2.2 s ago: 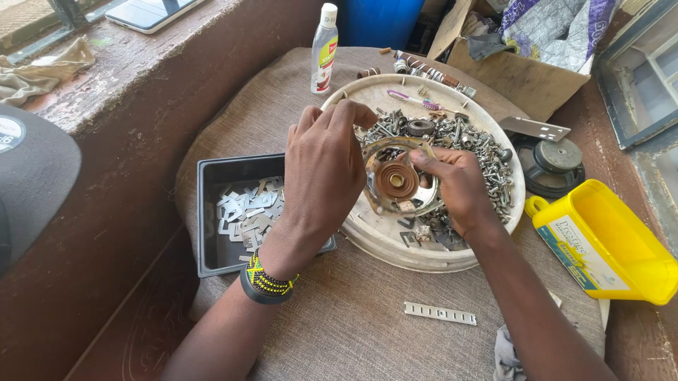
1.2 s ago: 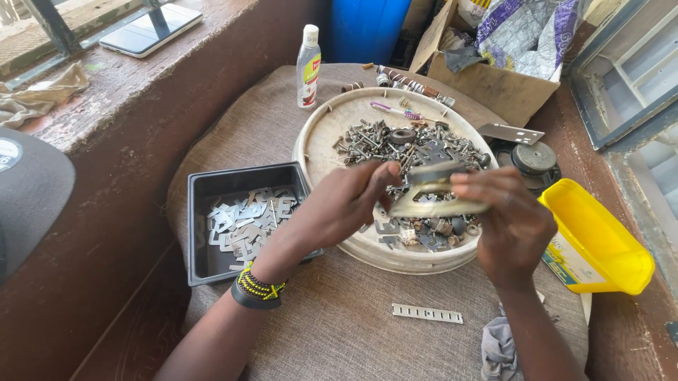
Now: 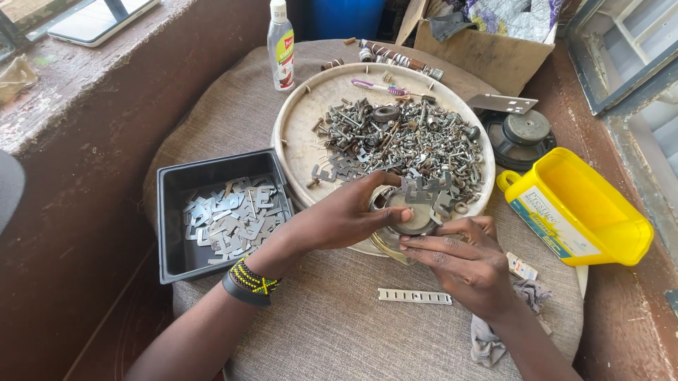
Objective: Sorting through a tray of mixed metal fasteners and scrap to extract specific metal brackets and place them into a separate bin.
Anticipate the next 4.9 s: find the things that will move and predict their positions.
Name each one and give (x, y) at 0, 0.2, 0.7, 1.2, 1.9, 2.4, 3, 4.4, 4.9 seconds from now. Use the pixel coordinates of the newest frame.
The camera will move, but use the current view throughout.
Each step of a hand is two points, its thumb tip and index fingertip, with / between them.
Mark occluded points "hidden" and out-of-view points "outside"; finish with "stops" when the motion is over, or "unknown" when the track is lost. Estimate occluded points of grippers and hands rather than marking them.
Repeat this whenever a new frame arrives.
flat E-shaped metal bracket: hidden hidden hidden (467, 198) (243, 197) hidden hidden hidden hidden
flat E-shaped metal bracket: hidden hidden hidden hidden hidden hidden (466, 189) (445, 214) (343, 180)
left hand: (409, 216)/(408, 187) (406, 214)/(401, 188) (403, 218)/(397, 192) (399, 219)/(394, 185) (280, 193)/(262, 199) (336, 176)/(342, 159) (426, 220)/(446, 180) (440, 238)/(464, 184) (385, 179)/(388, 171)
right hand: (425, 246)/(405, 247) (420, 252)/(407, 249) (464, 216)/(471, 189) (477, 194)/(473, 176) (445, 192)/(443, 184) (439, 207)/(433, 182) (476, 188)/(468, 176) (463, 213)/(460, 201) (461, 199)/(456, 187)

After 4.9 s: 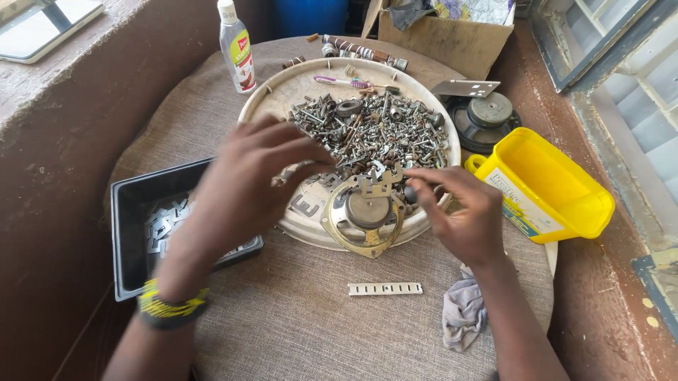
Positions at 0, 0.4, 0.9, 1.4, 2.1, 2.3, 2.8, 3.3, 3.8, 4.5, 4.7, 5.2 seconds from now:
flat E-shaped metal bracket: hidden hidden (397, 199) (283, 183) hidden hidden hidden hidden hidden hidden hidden hidden
flat E-shaped metal bracket: hidden hidden hidden hidden hidden hidden hidden (379, 208) (379, 203) (219, 188) hidden hidden
left hand: (329, 171)/(333, 163) (193, 197)/(216, 192) (397, 221)/(391, 186) (272, 178)/(280, 173) (344, 185)/(360, 166) (374, 208)/(377, 175) (384, 208)/(377, 184) (281, 185)/(283, 167) (277, 174)/(296, 163) (201, 178)/(213, 178) (217, 169)/(231, 178) (348, 179)/(344, 180)
right hand: (415, 185)/(411, 174) (395, 209)/(389, 188) (418, 197)/(415, 189) (407, 191)/(411, 185) (389, 194)/(394, 169) (394, 191)/(392, 180) (402, 189)/(405, 184) (392, 195)/(401, 158) (395, 193)/(393, 185) (385, 186)/(381, 160) (353, 204)/(343, 172) (380, 173)/(367, 169)

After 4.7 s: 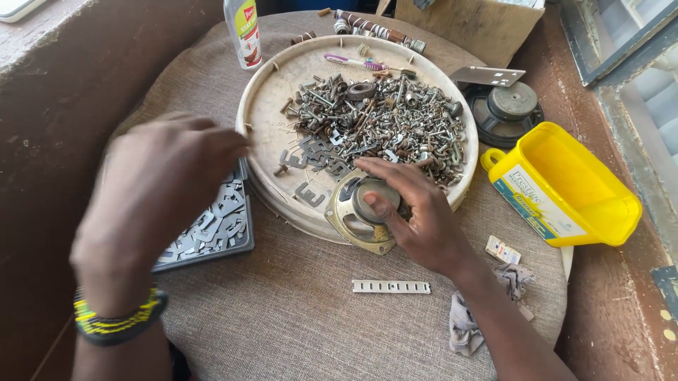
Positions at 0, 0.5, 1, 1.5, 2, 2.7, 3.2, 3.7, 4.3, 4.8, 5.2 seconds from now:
small brass-framed speaker with magnet: (370, 208) (373, 212) (372, 211) (380, 215) (380, 215) (370, 213) (457, 169) (439, 168) (387, 151) (290, 117) (300, 139)
flat E-shaped metal bracket: hidden hidden hidden (403, 182) (382, 216) hidden hidden hidden hidden hidden hidden
left hand: (220, 154)/(235, 164) (362, 172)/(358, 172) (195, 155)/(186, 176) (394, 200)/(378, 193) (398, 243)/(396, 190) (321, 185)/(333, 153) (346, 162)/(368, 137) (384, 178)/(391, 94) (354, 161)/(366, 150) (272, 109)/(266, 44) (249, 81)/(246, 49)
right hand: (368, 200)/(357, 163) (399, 167)/(383, 162) (404, 177)/(388, 171) (419, 186)/(406, 174) (390, 211)/(398, 199) (369, 275)/(364, 183) (484, 241)/(488, 126) (491, 153)/(414, 148) (446, 143)/(441, 105) (291, 151)/(288, 111) (296, 167)/(284, 136)

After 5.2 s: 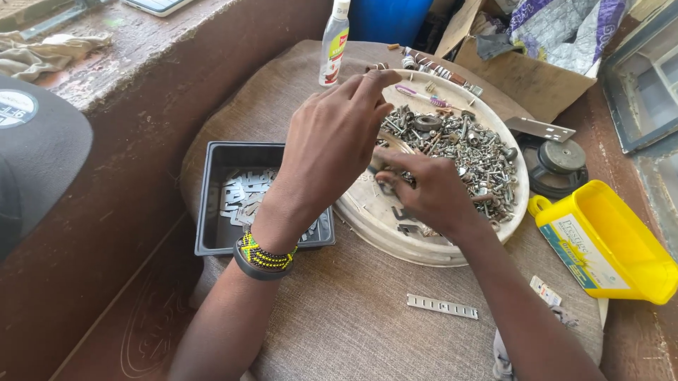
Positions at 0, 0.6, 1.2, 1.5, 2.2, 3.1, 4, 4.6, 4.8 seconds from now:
small brass-framed speaker with magnet: (388, 157) (482, 151) (477, 203) (462, 219) (449, 226) (447, 233) stops
shiny notched metal plate: hidden hidden hidden hidden hidden (433, 182) (441, 182) (448, 180) (448, 180)
left hand: (391, 104)/(395, 78) (416, 145)/(422, 127) (438, 207)/(439, 190) (441, 182)/(443, 179) (437, 202)/(438, 201) (421, 234)/(434, 227) (408, 191)/(421, 188) (445, 213)/(433, 209) (436, 208)/(429, 208)
right hand: (379, 181)/(374, 151) (504, 164)/(495, 134) (521, 204)/(491, 183) (501, 226)/(473, 203) (474, 246)/(465, 229) (464, 256)/(468, 271) (467, 257)/(467, 269) (469, 256)/(467, 269) (465, 254)/(468, 274)

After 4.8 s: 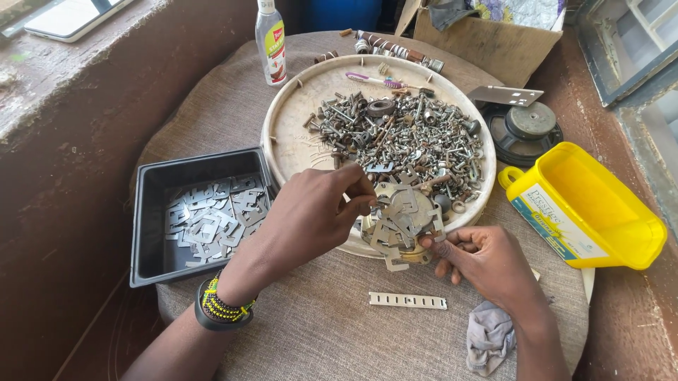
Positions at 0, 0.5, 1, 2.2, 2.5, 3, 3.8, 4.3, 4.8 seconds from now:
flat E-shaped metal bracket: (376, 203) (238, 173) hidden hidden hidden hidden hidden hidden hidden
flat E-shaped metal bracket: hidden hidden hidden hidden hidden hidden hidden (403, 264) (404, 243)
left hand: (372, 200)/(366, 201) (231, 171)/(227, 167) (419, 261)/(430, 216) (391, 229)/(401, 225) (214, 184)/(235, 168) (381, 227)/(410, 217) (378, 202)/(394, 197) (244, 197)/(294, 177) (389, 256)/(404, 231)
right hand: (423, 241)/(431, 262) (423, 244)/(430, 261) (436, 245)/(452, 210) (435, 249)/(434, 223) (447, 226)/(439, 215) (420, 238)/(416, 223) (436, 232)/(435, 224) (394, 274)/(400, 251) (429, 250)/(420, 244)

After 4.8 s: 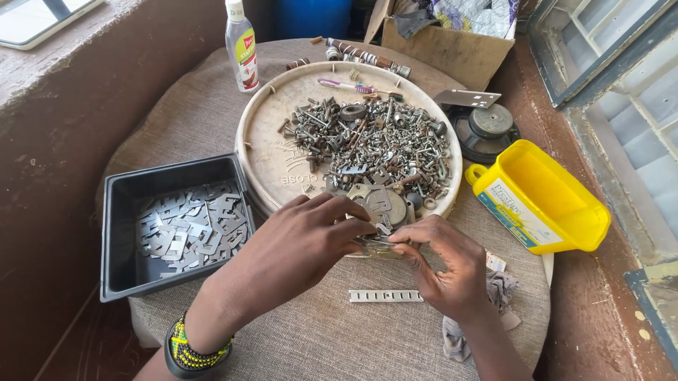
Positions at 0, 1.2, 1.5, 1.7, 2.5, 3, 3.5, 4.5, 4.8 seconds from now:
flat E-shaped metal bracket: hidden hidden hidden hidden hidden (354, 246) (291, 229) hidden hidden
left hand: (363, 253)/(376, 228) (369, 270)/(375, 232) (347, 225)/(368, 222) (236, 184)/(254, 178) (368, 248)/(350, 236) (352, 239)/(346, 239) (307, 221)/(306, 211) (350, 219)/(371, 200) (320, 214)/(366, 203)
right hand: (401, 245)/(392, 240) (400, 249)/(396, 239) (401, 249)/(398, 228) (393, 237)/(391, 227) (385, 242)/(385, 240) (426, 192)/(427, 177) (400, 226)/(394, 215) (393, 230)/(389, 220) (391, 229)/(387, 220)

